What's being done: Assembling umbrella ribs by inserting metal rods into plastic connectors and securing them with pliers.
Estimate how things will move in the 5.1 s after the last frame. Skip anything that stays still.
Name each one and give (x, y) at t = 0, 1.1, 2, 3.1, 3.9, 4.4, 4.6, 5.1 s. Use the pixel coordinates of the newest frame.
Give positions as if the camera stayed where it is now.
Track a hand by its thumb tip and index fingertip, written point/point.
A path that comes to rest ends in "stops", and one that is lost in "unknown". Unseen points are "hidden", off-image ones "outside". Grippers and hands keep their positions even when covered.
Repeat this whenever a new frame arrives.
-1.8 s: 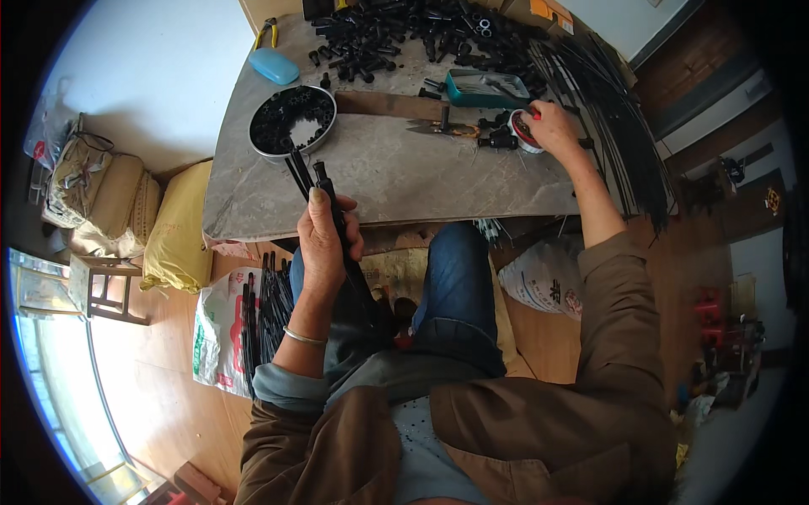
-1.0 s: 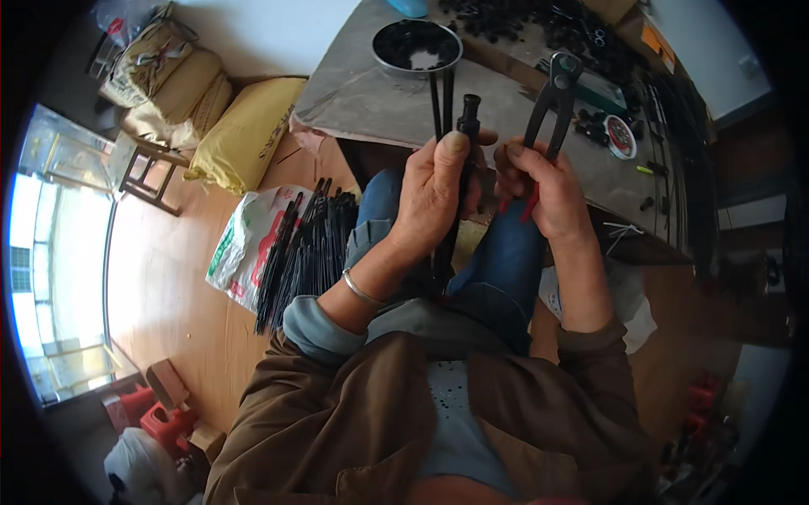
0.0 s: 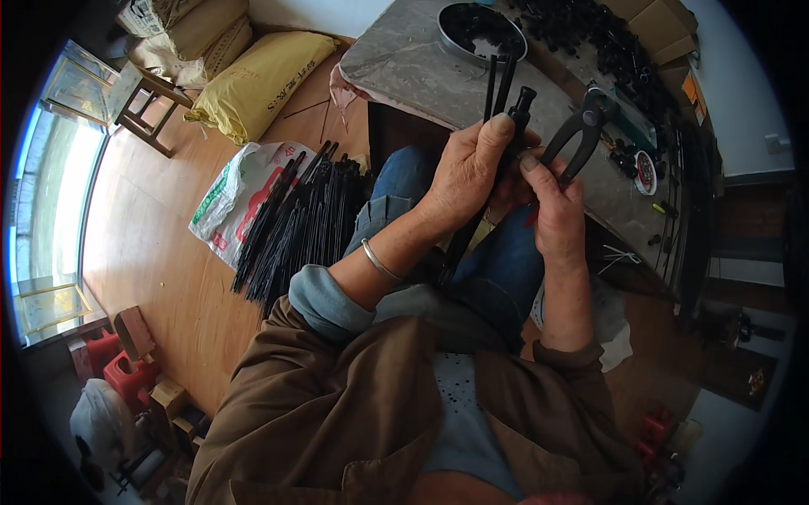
black umbrella rib and shaft assembly: (488, 179) (491, 187) (493, 190) (502, 199) (507, 200) (510, 203) (512, 203) (498, 190)
red-handled end-cutting pliers: (565, 158) (571, 175) (574, 181) (583, 190) (583, 194) (588, 197) (594, 196) (566, 262)
left hand: (503, 112)/(533, 143) (510, 119)/(538, 149) (516, 125)/(541, 152) (533, 139)/(543, 165) (539, 144)/(545, 171) (539, 144)/(558, 180) (544, 146)/(560, 185) (536, 134)/(541, 187)
right hand: (529, 157)/(512, 148) (532, 169)/(520, 171) (536, 173)/(526, 174) (545, 178)/(535, 178) (547, 180)/(539, 181) (546, 185)/(545, 181) (551, 182)/(551, 185) (566, 275)/(556, 262)

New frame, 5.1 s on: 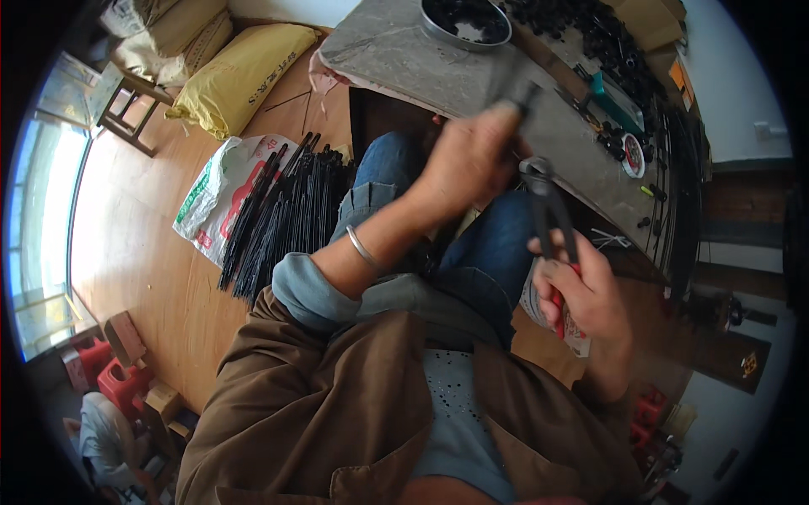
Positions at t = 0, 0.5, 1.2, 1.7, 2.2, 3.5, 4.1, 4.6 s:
black umbrella rib and shaft assembly: (480, 170) (480, 181) (496, 183) (503, 184) (506, 193) (524, 196) (528, 197) (533, 200)
red-handled end-cutting pliers: (554, 242) (553, 259) (556, 262) (564, 270) (569, 283) (576, 284) (577, 291) (582, 295)
left hand: (518, 111)/(525, 166) (508, 100)/(523, 161) (518, 107)/(528, 168) (527, 113)/(533, 175) (516, 114)/(541, 201) (553, 136)/(542, 183) (547, 139)/(539, 180) (562, 148)/(548, 178)
right hand: (555, 255)/(544, 242) (539, 271)/(528, 263) (548, 263)/(520, 243) (554, 272)/(520, 251) (561, 293)/(528, 263) (556, 286)/(534, 251) (556, 289)/(529, 249) (555, 280)/(534, 262)

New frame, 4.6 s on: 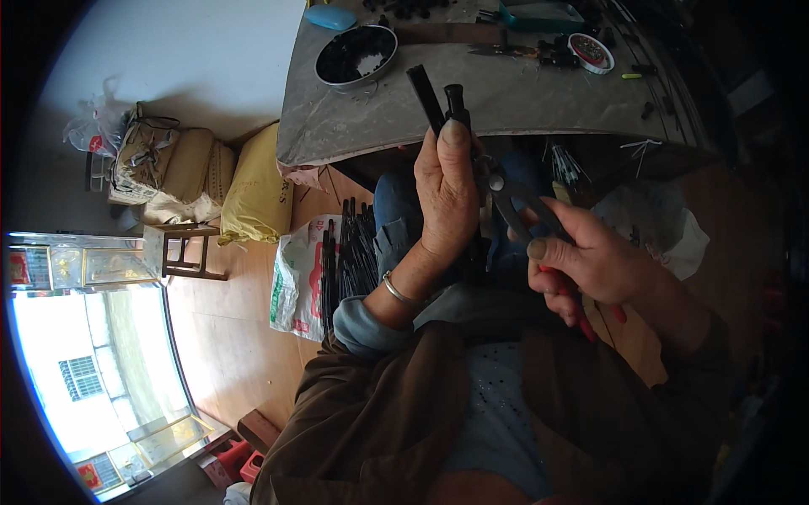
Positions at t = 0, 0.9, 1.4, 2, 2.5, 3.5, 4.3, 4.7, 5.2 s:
black umbrella rib and shaft assembly: (465, 181) (473, 181) (471, 182) (417, 152) (428, 172) (465, 209) (459, 179) (455, 167) (455, 159)
red-handled end-cutting pliers: (546, 247) (575, 207) (558, 214) (525, 81) stops
left hand: (447, 123)/(480, 148) (455, 103)/(495, 143) (459, 107)/(495, 143) (386, 71)/(420, 82) (308, 159)/(354, 142) (463, 147)/(458, 147) (438, 110)/(453, 133) (390, 48)/(394, 49) (380, 45)/(372, 41)
right hand: (531, 241)/(514, 232) (560, 216)/(545, 201) (540, 221)/(537, 205) (510, 91)/(507, 60) (624, 185)/(588, 150) (469, 172)/(474, 165) (460, 161)/(458, 156) (459, 153)/(454, 146) (459, 138)/(454, 143)

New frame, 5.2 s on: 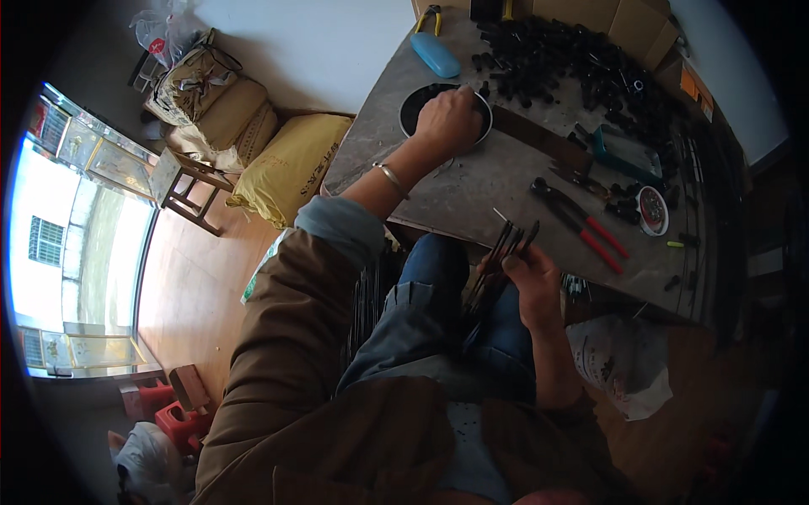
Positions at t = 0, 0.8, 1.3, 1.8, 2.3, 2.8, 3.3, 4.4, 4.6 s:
black umbrella rib and shaft assembly: (494, 271) (477, 285) (479, 292) (483, 297) (489, 304) (485, 330) (491, 306) (488, 318) (488, 322)
small black plastic connector cap: hidden (490, 216) (493, 223) (498, 227) (498, 236) (495, 288) (515, 233) (497, 250) (500, 251)
left hand: (472, 112)/(466, 103) (477, 204)/(501, 209) (493, 235)/(506, 212) (497, 244)/(507, 220) (496, 253)/(508, 226) (479, 303)/(510, 276) (505, 235)/(511, 200) (519, 278)/(509, 252) (514, 284)/(508, 258)
right hand: (506, 255)/(499, 255) (488, 253)/(473, 250) (492, 250)/(483, 252) (500, 263)/(490, 264) (496, 265)/(493, 275) (481, 306)/(482, 308) (492, 280)/(491, 289) (507, 273)/(500, 281) (502, 276)/(497, 295)

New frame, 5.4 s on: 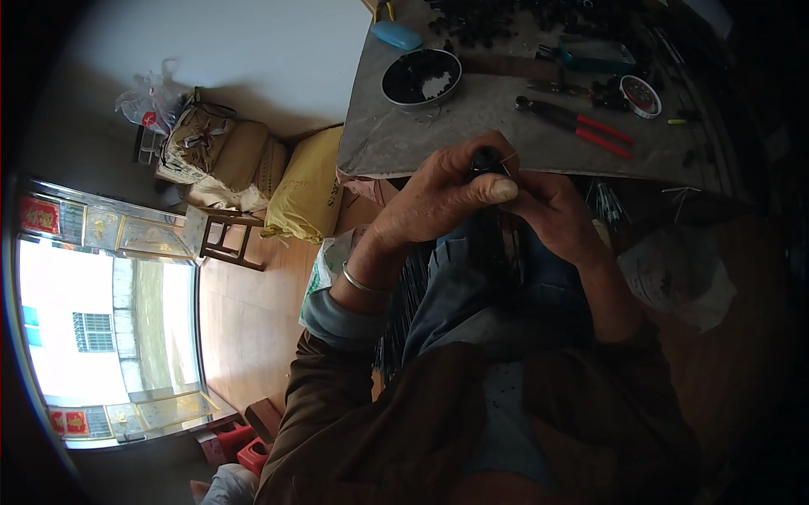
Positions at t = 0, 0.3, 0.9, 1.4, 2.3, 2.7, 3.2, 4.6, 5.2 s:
black umbrella rib and shaft assembly: (503, 230) (503, 227) (504, 225) (506, 226) (490, 234) (490, 219) (454, 212) (446, 225) (442, 225)
red-handled end-cutting pliers: (575, 124) (575, 124) (575, 124) (575, 124) (575, 124) (575, 124) (577, 109) (535, 217) (529, 175)
small black plastic connector cap: (487, 159) (490, 149) (511, 150) (506, 144) hidden hidden hidden hidden hidden
left hand: (513, 190)/(513, 178) (522, 157)/(519, 159) (515, 165)/(533, 155) (507, 154)/(528, 157) (449, 145)/(496, 176) (445, 137)/(495, 170) (402, 124)/(468, 145) (404, 132)/(480, 151) (393, 123)/(468, 144)
right hand: (500, 196)/(500, 209) (502, 189)/(505, 184) (515, 191)/(513, 189) (513, 190)/(510, 187) (511, 144)/(521, 147) (529, 129)/(525, 137) (577, 121)/(590, 120) (541, 256)/(540, 247) (537, 186)/(531, 160)

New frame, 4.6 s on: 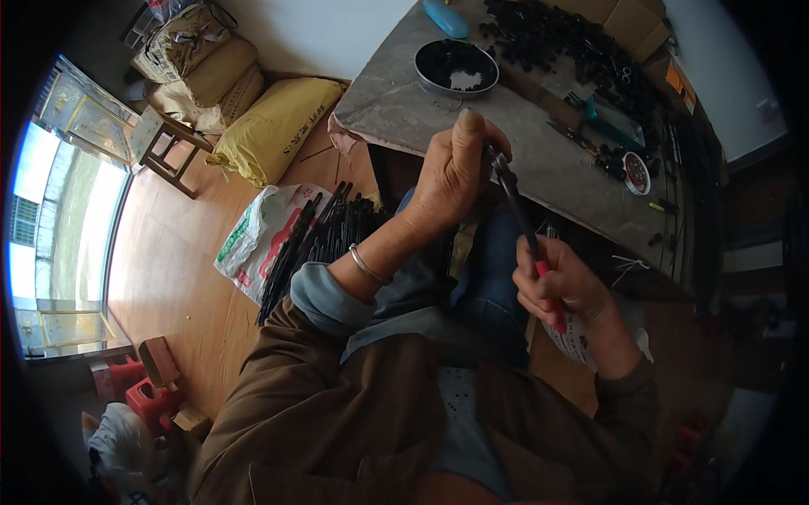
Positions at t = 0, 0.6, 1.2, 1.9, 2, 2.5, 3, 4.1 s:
black umbrella rib and shaft assembly: (455, 217) (446, 215) (442, 214) (439, 219) (441, 222) (462, 203) (467, 206) (432, 217)
red-handled end-cutting pliers: (531, 240) (537, 201) (529, 217) (522, 245) (519, 252) (618, 169) (629, 148) (485, 150)
left hand: (468, 112)/(507, 161) (453, 97)/(497, 150) (447, 100)/(490, 156) (457, 105)/(494, 175) (457, 108)/(490, 176) (437, 95)/(491, 151) (447, 125)/(487, 174) (422, 154)/(451, 136)
right hand: (528, 277)/(525, 269) (542, 214)/(547, 189) (531, 235)/(521, 224) (520, 243)/(515, 278) (515, 244)/(513, 289) (614, 187)/(620, 177) (630, 162)/(636, 166) (464, 143)/(451, 154)

